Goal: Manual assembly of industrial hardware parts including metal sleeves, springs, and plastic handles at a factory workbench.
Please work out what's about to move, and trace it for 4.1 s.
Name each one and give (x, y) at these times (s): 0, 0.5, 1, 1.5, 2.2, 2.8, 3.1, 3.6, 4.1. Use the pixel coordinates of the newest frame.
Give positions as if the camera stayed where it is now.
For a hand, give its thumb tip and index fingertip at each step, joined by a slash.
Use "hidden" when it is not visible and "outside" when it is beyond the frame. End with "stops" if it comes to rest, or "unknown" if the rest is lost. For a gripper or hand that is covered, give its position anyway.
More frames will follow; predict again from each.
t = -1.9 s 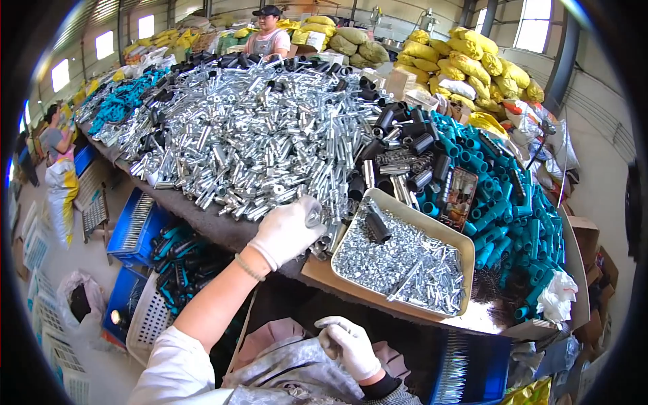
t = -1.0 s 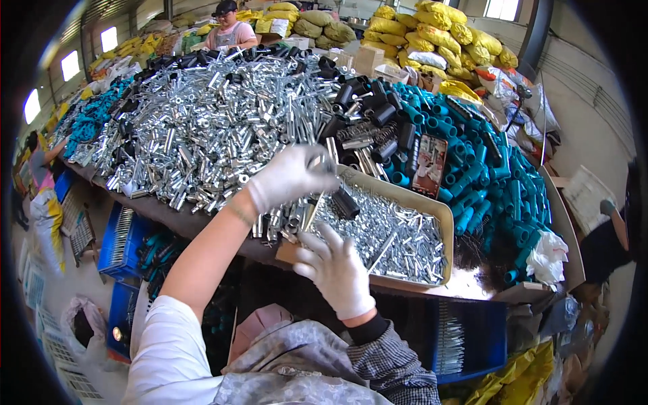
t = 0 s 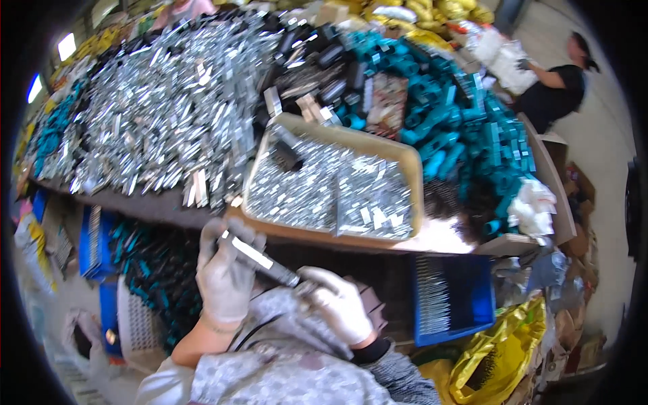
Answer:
silver metal sleeve tube: (258, 260) (291, 304) (267, 311) (294, 311) (298, 310) (268, 277) (233, 274) (243, 291) (257, 312)
short coil spring: (303, 285) hidden hidden hidden hidden (290, 246) (250, 242) (276, 275) (288, 303)
thin pointed metal rod: hidden hidden hidden hidden hidden (308, 292) (277, 298) (330, 275) (305, 299)
left hand: (223, 236)/(221, 225) (283, 322)/(290, 297) (283, 318)/(282, 302) (293, 321)/(297, 305) (295, 321)/(298, 305) (271, 299)/(261, 267) (237, 293)/(229, 267) (243, 307)/(239, 280) (266, 320)/(271, 299)
right hand: (313, 292)/(301, 273) (315, 308)/(303, 292) (385, 289)/(382, 285) (430, 282)/(429, 282) (427, 252)/(430, 241) (310, 294)/(306, 283) (278, 305)/(272, 293) (351, 280)/(350, 275) (292, 309)/(300, 292)

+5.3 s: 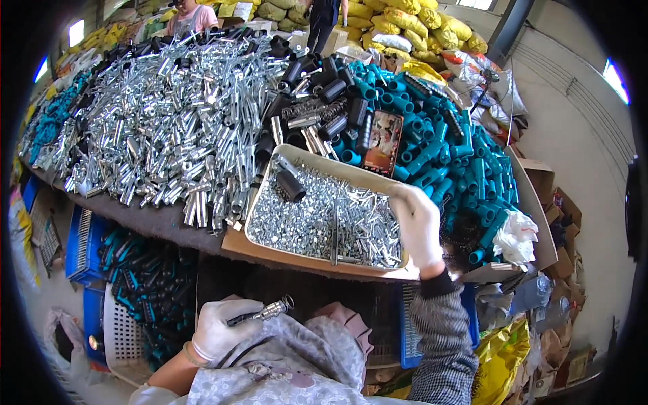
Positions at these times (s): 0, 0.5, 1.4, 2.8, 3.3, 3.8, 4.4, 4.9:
silver metal sleeve tube: (259, 313) (263, 309) (273, 308) (315, 316) (304, 320) (288, 320) hidden hidden
short coil spring: (288, 302) (288, 299) (306, 298) hidden hidden hidden hidden hidden
teal slotted plastic housing: hidden hidden (340, 306) (309, 318) (291, 323) (279, 323) (277, 321) (289, 327)
left hand: (259, 325)/(258, 310) (263, 319)/(261, 306) (273, 323)/(272, 301) (299, 336)/(302, 309) (290, 333)/(288, 317) (272, 338)/(275, 317) (281, 331)/(277, 315) (289, 340)/(291, 319)
right hand: (396, 203)/(394, 194) (438, 151)/(444, 151) (353, 315)/(346, 293) (371, 221)/(375, 221) (320, 319)/(318, 314) (312, 323)/(309, 319) (301, 322)/(299, 318) (300, 328)/(307, 315)

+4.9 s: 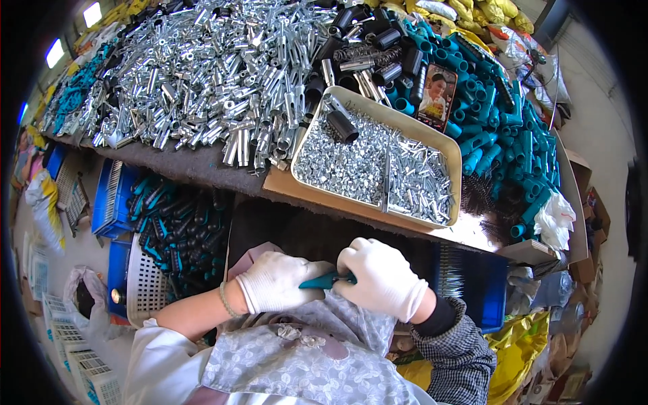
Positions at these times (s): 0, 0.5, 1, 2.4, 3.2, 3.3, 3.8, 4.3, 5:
silver metal sleeve tube: hidden hidden (345, 270) hidden hidden hidden hidden hidden (301, 281)
teal slotted plastic housing: (325, 280) (334, 282) (343, 270) (319, 265) (326, 272) (328, 274) (320, 271) (345, 256) (329, 225)
left hand: (323, 294)/(328, 272) (316, 293)/(333, 266) (329, 286)/(336, 257) (319, 276)/(333, 227) (323, 280)/(339, 235) (323, 281)/(340, 238) (327, 285)/(327, 249) (329, 278)/(334, 248) (316, 251)/(319, 226)
right hand: (337, 282)/(346, 268) (330, 283)/(341, 271) (393, 183)/(396, 181) (327, 262)/(335, 255) (329, 286)/(336, 261) (330, 287)/(337, 262) (337, 275)/(330, 258) (377, 169)/(382, 168) (329, 240)/(336, 237)

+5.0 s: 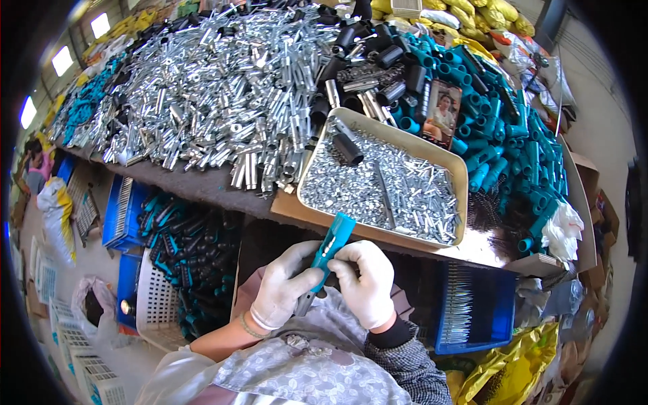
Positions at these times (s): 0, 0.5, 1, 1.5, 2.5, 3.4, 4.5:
silver metal sleeve tube: (305, 303) (290, 302) (275, 302) (308, 328) hidden hidden hidden
teal slotted plastic housing: (331, 248) (332, 251) (285, 243) (339, 294) (346, 299) (351, 294) (354, 282)
black grip sleeve: (347, 148) (347, 148) (345, 148) (369, 259) (353, 298) (360, 293) (363, 281)
long dark coil spring: hidden hidden hidden hidden (488, 244) (466, 233) (403, 275)
left hand: (319, 273)/(323, 249) (318, 280)/(325, 256) (272, 254)/(289, 239) (333, 289)/(346, 283) (346, 320)/(355, 285) (350, 315)/(357, 279) (355, 309)/(359, 266)
right hand: (331, 263)/(339, 260) (313, 262)/(321, 244) (348, 162)/(355, 145) (380, 258)/(377, 229) (499, 246)/(498, 243) (478, 239)/(486, 234) (418, 245)/(413, 225)

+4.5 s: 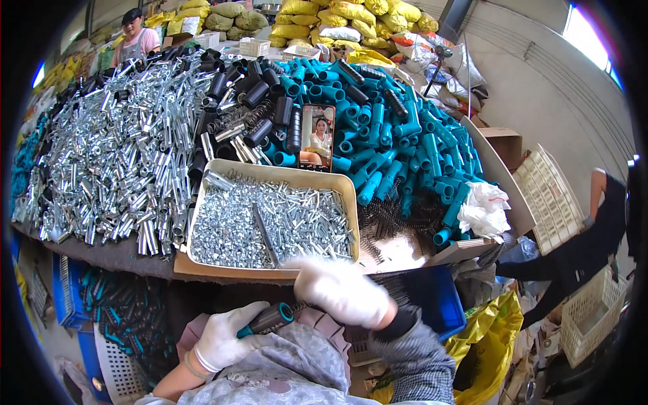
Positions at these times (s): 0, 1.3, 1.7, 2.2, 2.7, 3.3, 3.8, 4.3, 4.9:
silver metal sleeve tube: hidden hidden hidden hidden hidden (113, 237) (62, 275) (64, 277) (81, 284)
teal slotted plastic housing: (263, 321) (249, 311) (209, 317) (209, 354) (217, 365) (151, 280) (103, 299) (103, 296) (119, 303)
black grip sleeve: (271, 318) (250, 308) (212, 314) (214, 355) (221, 367) (168, 317) (118, 308) (118, 302) (131, 312)
long dark coil spring: (300, 307) (282, 288) (245, 294) hidden hidden hidden hidden hidden hidden
teal pistol-grip handle: hidden hidden (271, 333) (266, 346) (282, 333) (206, 359) (187, 317) (185, 314) (170, 325)
left hand: (273, 345)/(263, 305) (260, 331)/(249, 291) (222, 341)/(207, 300) (208, 368)/(212, 335) (214, 382)/(226, 360) (112, 286)/(134, 235) (73, 261)/(77, 270) (73, 256)/(80, 276) (96, 276)/(98, 273)
right hand: (306, 276)/(298, 257) (428, 142)/(430, 126) (281, 310)/(269, 297) (262, 360)/(249, 337) (261, 370)/(237, 361) (210, 327)/(205, 305) (226, 378)/(204, 361) (217, 397)/(187, 382) (202, 381)/(186, 348)

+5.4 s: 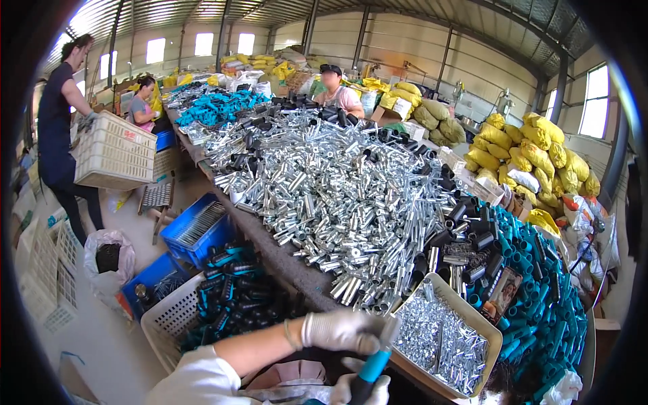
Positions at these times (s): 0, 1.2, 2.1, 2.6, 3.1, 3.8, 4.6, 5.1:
silver metal sleeve tube: (389, 331) (366, 370) hidden hidden hidden hidden hidden hidden
teal slotted plastic housing: (374, 367) (355, 388) hidden hidden hidden hidden hidden hidden
small silver metal nozzle: hidden hidden (354, 341) (369, 401) hidden hidden hidden hidden
left hand: (376, 353)/(393, 337) (360, 229)/(362, 228) (359, 352)/(358, 341) outside/(389, 400) (384, 374)/(399, 359) (392, 388)/(404, 390) (380, 395)/(394, 386) (380, 384)/(390, 380)
right hand: (385, 375)/(346, 365) (344, 386)/(344, 376) (350, 381)/(365, 363) (363, 401)/(343, 398) (352, 397)/(350, 401) outside outside/(338, 404) (354, 401)/(355, 394)

